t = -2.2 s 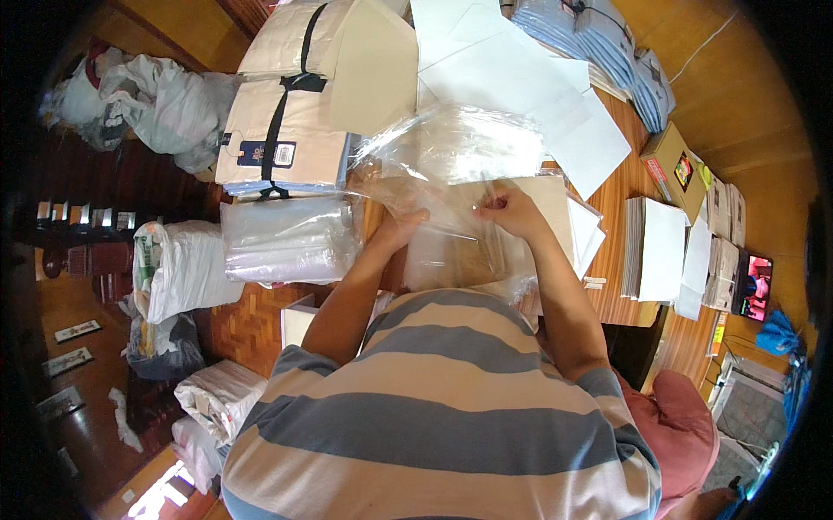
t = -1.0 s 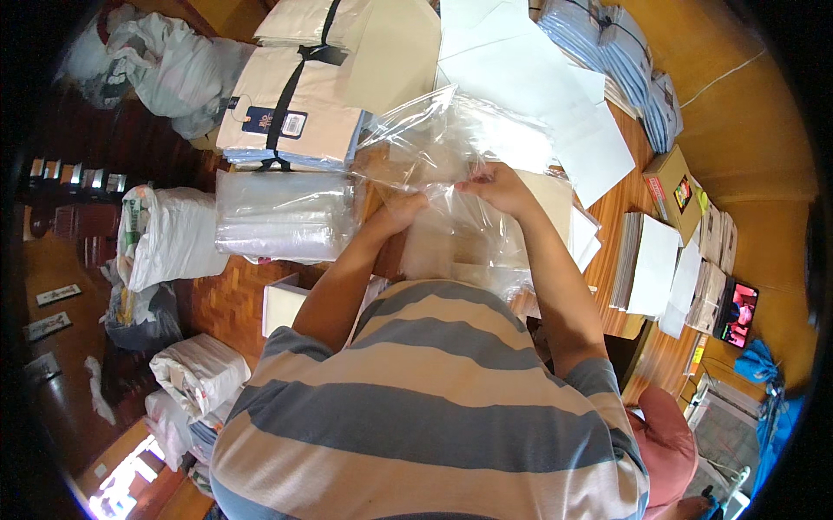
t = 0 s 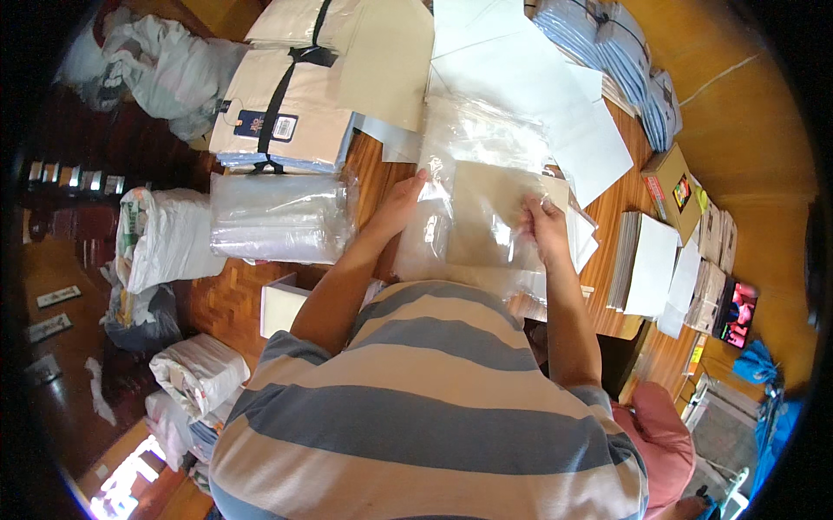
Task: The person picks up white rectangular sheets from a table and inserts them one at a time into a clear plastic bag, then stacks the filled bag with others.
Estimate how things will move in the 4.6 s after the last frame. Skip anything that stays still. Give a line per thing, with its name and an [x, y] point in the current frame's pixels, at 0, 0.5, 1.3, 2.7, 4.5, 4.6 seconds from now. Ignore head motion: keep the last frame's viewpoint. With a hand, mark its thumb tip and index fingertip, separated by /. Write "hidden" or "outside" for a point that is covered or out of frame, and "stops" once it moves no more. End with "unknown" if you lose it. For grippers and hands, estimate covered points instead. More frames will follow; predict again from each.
clear plastic bag: [505, 221] [506, 218] [547, 223] outside [495, 175] [489, 174]
cardboard insert sheet: [505, 217] [504, 215] [541, 219] outside [469, 56] [469, 56]
left hand: [426, 175]/[436, 189] [428, 191]/[409, 152] [429, 196]/[407, 153] [435, 200]/[418, 152] [442, 197]/[421, 160] [444, 198]/[422, 160]
right hand: [535, 192]/[529, 204] [504, 204]/[509, 215] [522, 236]/[531, 216] outside [528, 114]/[541, 100] [524, 109]/[537, 94]

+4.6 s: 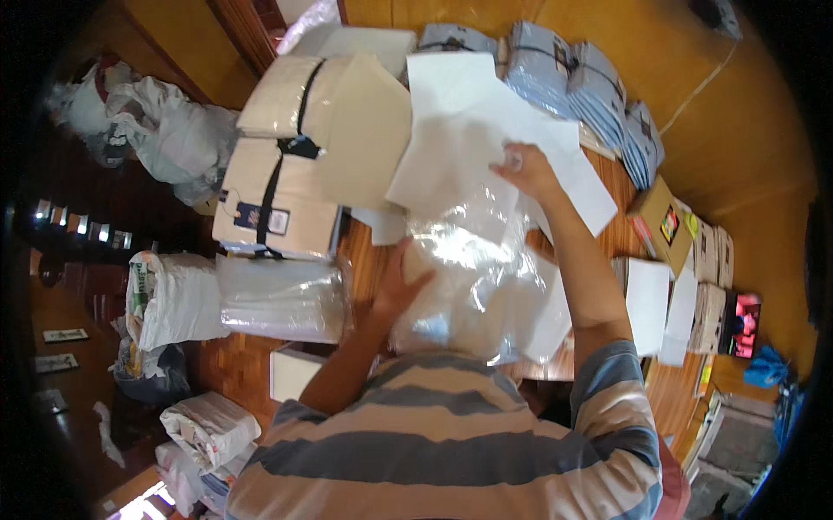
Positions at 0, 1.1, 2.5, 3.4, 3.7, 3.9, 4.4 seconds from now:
clear plastic bag: [469, 247] [468, 256] [457, 264] stops
clear plastic bag: hidden [534, 295] [536, 304] [541, 303] [557, 303] [559, 302] [536, 301]
white rectangular sheet: [540, 305] [540, 305] [535, 301] [540, 301] [555, 301] [557, 300] [534, 300]
left hand: [428, 276]/[404, 241] [406, 272]/[374, 243] [402, 270]/[387, 234] stops
right hand: [495, 178]/[507, 159] [517, 208]/[533, 200] [549, 311]/[561, 319] [578, 309]/[578, 316] [610, 314]/[609, 315] [613, 312]/[614, 313] [574, 314]/[573, 315]

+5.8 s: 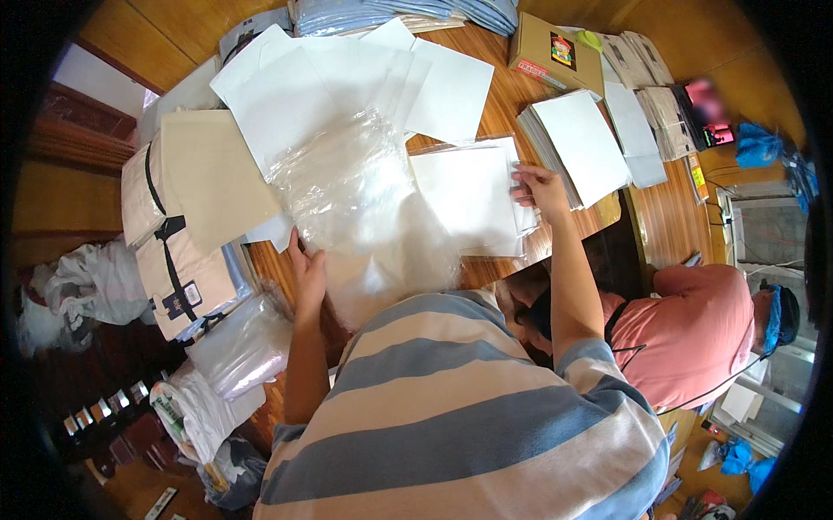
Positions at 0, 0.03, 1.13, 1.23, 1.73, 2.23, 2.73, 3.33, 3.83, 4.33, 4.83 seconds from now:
clear plastic bag: [469, 198] [469, 197] [462, 198] [462, 199] [474, 195] [465, 200] [482, 179] outside outside outside outside
white rectangular sheet: hidden hidden hidden hidden hidden hidden hidden hidden hidden [212, 36] [238, 91]
white rectangular sheet: [465, 198] [465, 197] [438, 208] [439, 207] [451, 203] [450, 207] [469, 185] outside outside outside outside
left hand: [320, 251]/[297, 228] [320, 251]/[297, 228] [312, 255]/[288, 234] [312, 255]/[288, 233] [313, 253]/[290, 235] [315, 252]/[290, 232] [316, 253]/[293, 232] [334, 246]/[306, 227] [340, 241]/[309, 224] stops
right hand: [520, 171]/[518, 172] [521, 170]/[523, 170] [506, 169]/[513, 169] [506, 167]/[511, 169] [524, 161]/[521, 158] [506, 175]/[516, 174] [530, 141]/[528, 141] outside unknown

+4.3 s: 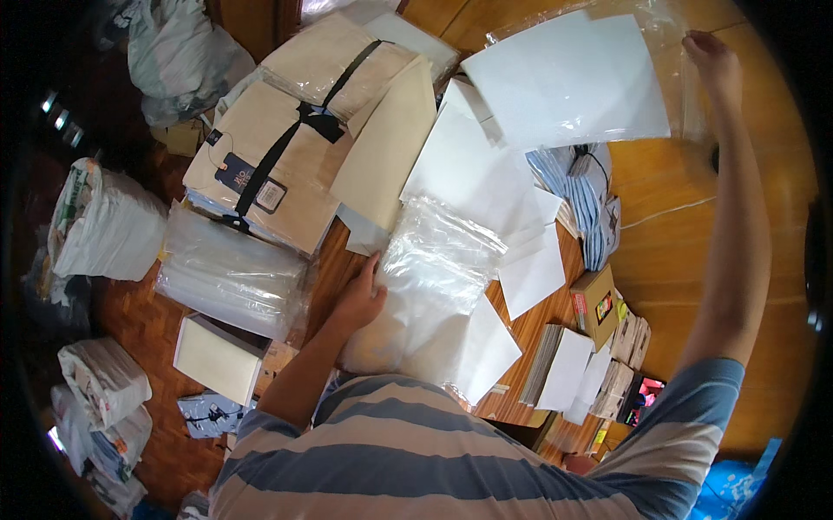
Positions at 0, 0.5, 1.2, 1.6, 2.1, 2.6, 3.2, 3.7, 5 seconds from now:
clear plastic bag: [592, 78] [633, 79] [611, 77] [616, 92] [621, 97] [620, 124] [623, 136] [626, 162] [430, 274]
white rectangular sheet: [527, 84] [485, 134] [480, 172] [480, 172] [480, 172] [480, 172] hidden hidden hidden
white rectangular sheet: [586, 81] [619, 76] [591, 69] [606, 85] [607, 92] [610, 122] [483, 186] stops
right hand: [688, 37]/[691, 34] [722, 45]/[725, 41] [693, 48]/[697, 45] [699, 60]/[699, 58] [705, 80]/[708, 78] [709, 92]/[711, 86] [701, 105]/[706, 98] [726, 159]/[730, 161] [469, 318]/[462, 315]

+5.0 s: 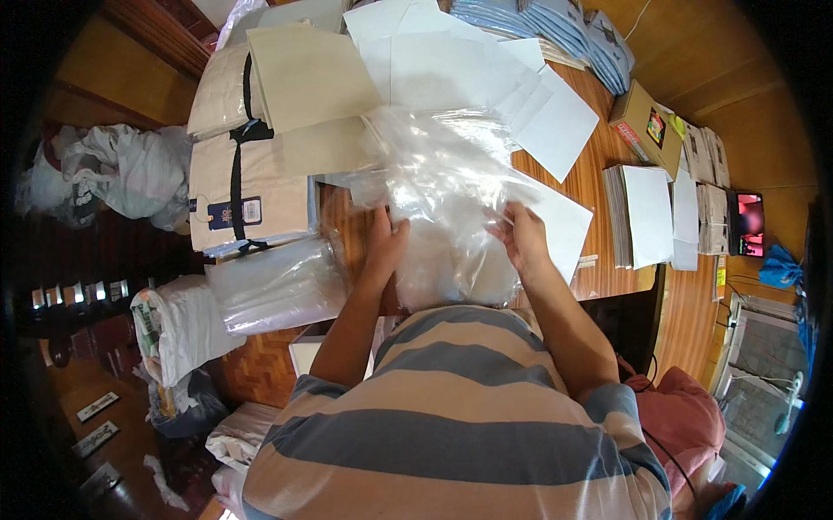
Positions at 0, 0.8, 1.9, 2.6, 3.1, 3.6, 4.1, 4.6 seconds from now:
clear plastic bag: [449, 182] [424, 213] [420, 222] [426, 213] [453, 202] [479, 203] [454, 209] [457, 208]
left hand: [406, 221]/[387, 193] [417, 221]/[391, 196] [429, 218]/[386, 186] [430, 218]/[390, 191] [432, 224]/[390, 187] [429, 226]/[387, 187] [419, 212]/[388, 189] [412, 212]/[384, 187]
right hand: [510, 203]/[504, 203] [483, 272]/[479, 271] [408, 280]/[407, 236] [400, 278]/[391, 241] [508, 168]/[503, 161] [522, 166]/[518, 158] [457, 239]/[460, 200] [491, 188]/[514, 170]

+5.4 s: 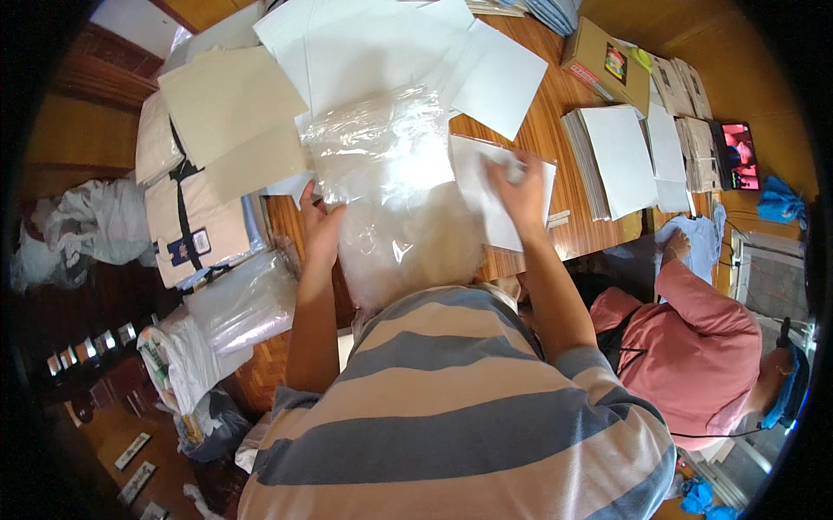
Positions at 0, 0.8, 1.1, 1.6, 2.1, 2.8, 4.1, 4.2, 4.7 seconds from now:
clear plastic bag: [501, 192] [510, 74] [383, 17] outside outside outside [381, 204] [384, 205] [389, 202]
white rectangular sheet: [501, 192] [516, 73] [391, 12] outside outside [367, 56] stops
left hand: [345, 206]/[313, 183] [350, 211]/[320, 184] [353, 208]/[319, 180] [357, 209]/[322, 185] [357, 205]/[322, 181] [360, 200]/[325, 176] [355, 189]/[315, 175] [354, 190]/[315, 177] [336, 183]/[321, 176]
right hand: [493, 168]/[518, 159] [605, 6]/[607, 13] outside outside unknown

